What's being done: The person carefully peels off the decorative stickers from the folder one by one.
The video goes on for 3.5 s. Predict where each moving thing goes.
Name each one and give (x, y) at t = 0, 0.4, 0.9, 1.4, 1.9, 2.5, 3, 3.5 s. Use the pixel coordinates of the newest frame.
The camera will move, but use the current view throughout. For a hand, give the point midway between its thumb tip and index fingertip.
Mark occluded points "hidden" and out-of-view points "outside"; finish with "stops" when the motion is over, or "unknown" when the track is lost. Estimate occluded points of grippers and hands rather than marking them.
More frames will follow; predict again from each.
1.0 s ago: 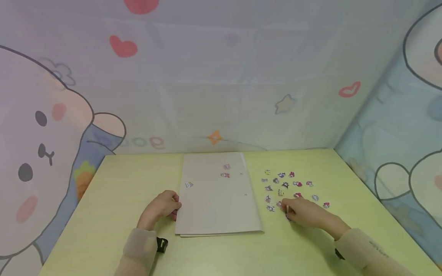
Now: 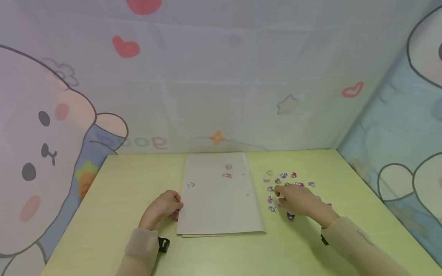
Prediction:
right hand: (279, 195) (246, 181) (209, 176) (200, 181) stops

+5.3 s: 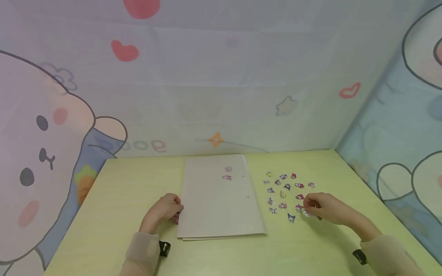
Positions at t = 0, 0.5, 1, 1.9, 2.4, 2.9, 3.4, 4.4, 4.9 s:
right hand: (304, 204) (302, 212) (301, 213) (293, 198) (247, 175) (231, 173) stops

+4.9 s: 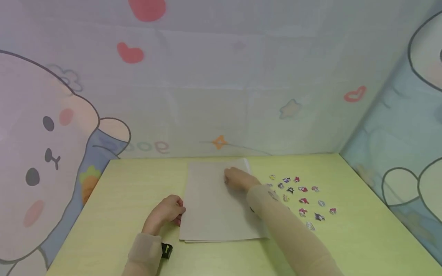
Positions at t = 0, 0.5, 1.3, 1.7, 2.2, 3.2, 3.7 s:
dark pink and white cartoon sticker: hidden hidden (239, 175) (287, 162) (336, 188) (332, 198) (332, 199)
right hand: (232, 177) (233, 177) (243, 170) (288, 160) (329, 183) (328, 192) (314, 176)

